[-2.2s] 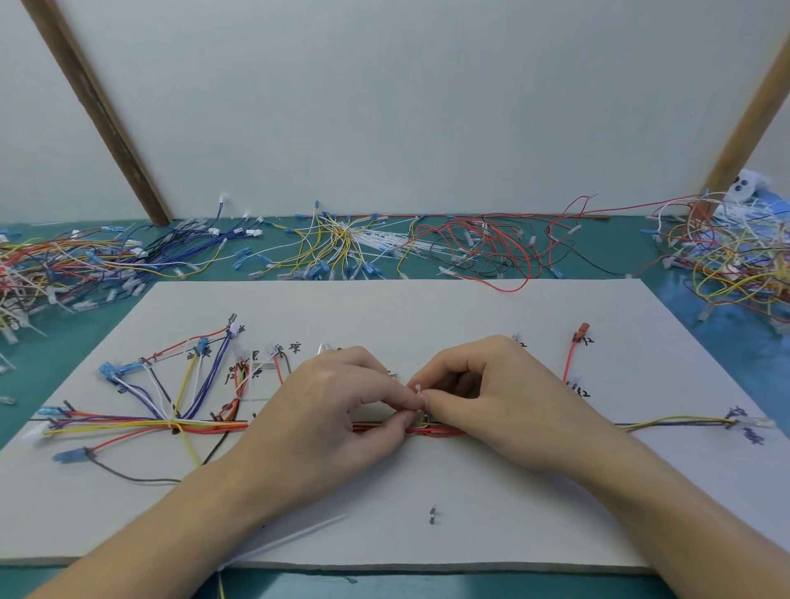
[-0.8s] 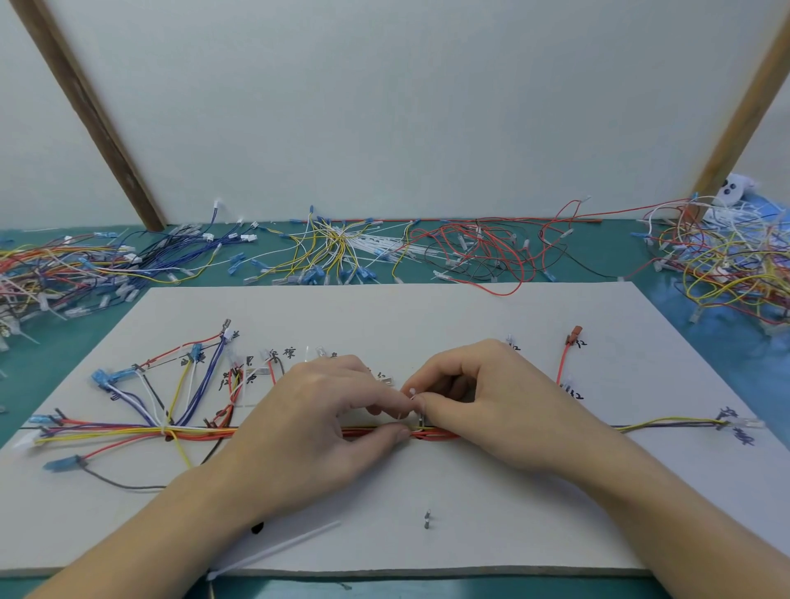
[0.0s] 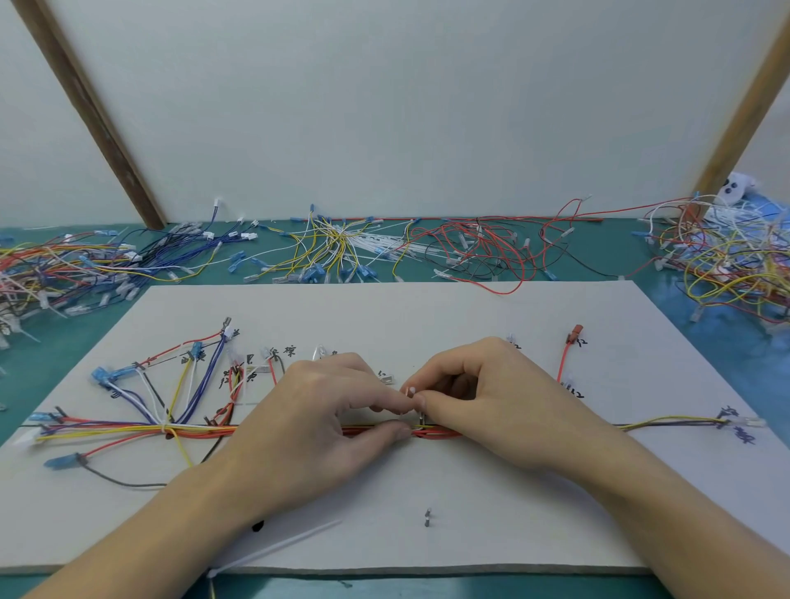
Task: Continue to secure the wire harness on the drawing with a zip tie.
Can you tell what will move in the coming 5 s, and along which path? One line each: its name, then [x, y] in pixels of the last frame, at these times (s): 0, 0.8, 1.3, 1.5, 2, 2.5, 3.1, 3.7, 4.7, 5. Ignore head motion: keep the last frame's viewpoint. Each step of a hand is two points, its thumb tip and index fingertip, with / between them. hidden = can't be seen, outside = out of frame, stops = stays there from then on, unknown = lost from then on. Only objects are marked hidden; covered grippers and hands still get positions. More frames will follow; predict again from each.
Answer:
left hand: [404, 428]/[420, 405] [404, 429]/[418, 414] [406, 428]/[417, 410] [404, 426]/[416, 410] [406, 428]/[422, 409] [407, 422]/[400, 406] [412, 422]/[416, 407] stops

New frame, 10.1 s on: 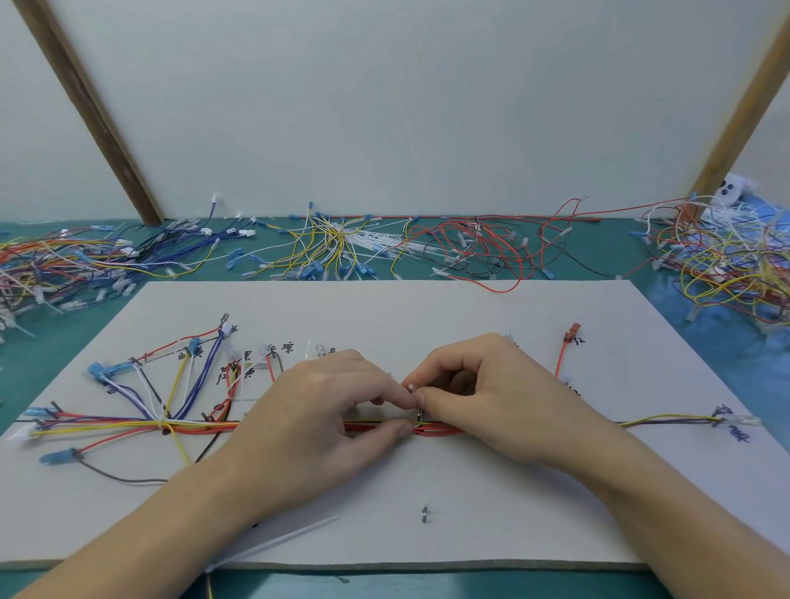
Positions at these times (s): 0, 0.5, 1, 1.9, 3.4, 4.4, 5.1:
left hand: [405, 428]/[416, 410] [405, 427]/[414, 410] [405, 427]/[414, 409] [404, 427]/[417, 411] [410, 407]/[413, 409] [420, 399]/[414, 410] [422, 402]/[423, 401]
right hand: [418, 395]/[405, 399] [418, 391]/[407, 397] [418, 392]/[406, 398] [418, 393]/[407, 399] [415, 393]/[419, 402] [417, 374]/[417, 383] [423, 372]/[419, 384]

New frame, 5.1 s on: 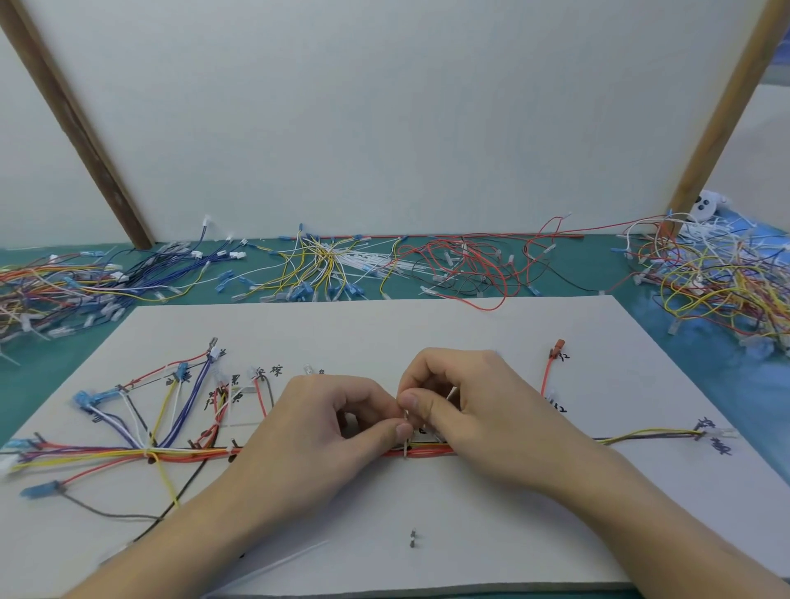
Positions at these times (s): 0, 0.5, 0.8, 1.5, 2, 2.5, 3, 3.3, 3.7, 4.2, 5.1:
left hand: [408, 424]/[410, 423] [409, 425]/[403, 440] [406, 427]/[398, 438] [401, 420]/[393, 437] [403, 423]/[403, 434] [406, 429]/[405, 439] [406, 431]/[403, 435] [405, 429]/[398, 439] [407, 435]/[397, 440] [404, 435]/[397, 444] [408, 444]/[397, 453]
right hand: [409, 393]/[406, 405] [408, 396]/[406, 408] [413, 388]/[410, 400] [396, 397]/[401, 411] [398, 392]/[402, 407] [405, 391]/[406, 403] [397, 409]/[399, 413] [399, 403]/[403, 415] [396, 399]/[401, 411] [392, 394]/[403, 410] [400, 394]/[401, 410]

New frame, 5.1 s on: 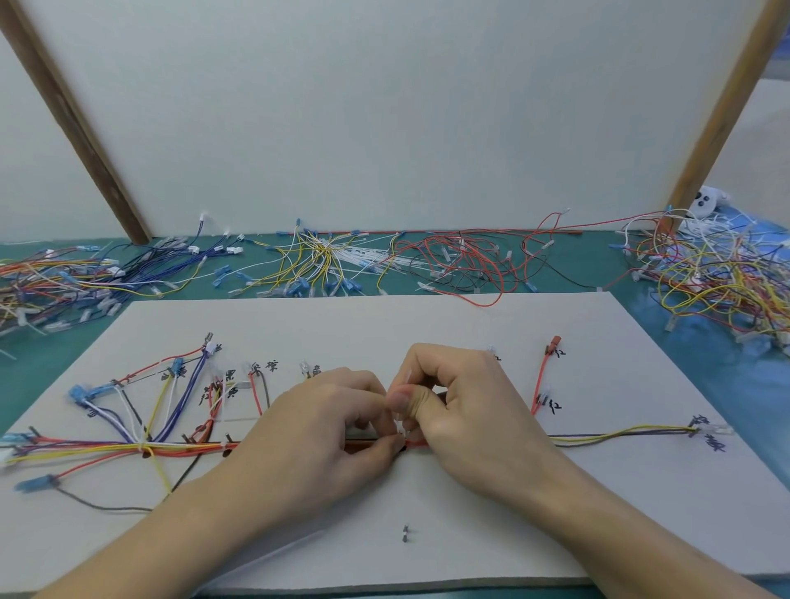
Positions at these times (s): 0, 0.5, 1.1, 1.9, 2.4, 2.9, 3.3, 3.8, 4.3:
white zip tie: hidden hidden hidden hidden hidden [385, 193] [475, 273] [502, 341] [515, 345]
left hand: [402, 440]/[391, 449] [399, 437]/[394, 444] [398, 436]/[382, 455] [398, 423]/[398, 419] [401, 421]/[403, 412] [400, 425]/[400, 424] [399, 432]/[393, 439] [465, 382]/[451, 373] [505, 378]/[502, 384]
right hand: [395, 390]/[395, 406] [397, 373]/[401, 395] [399, 389]/[395, 402] [355, 260]/[353, 267] [351, 264]/[362, 272] [387, 194]/[383, 192] [467, 280]/[462, 293] [499, 350]/[495, 347] [516, 352]/[503, 352]

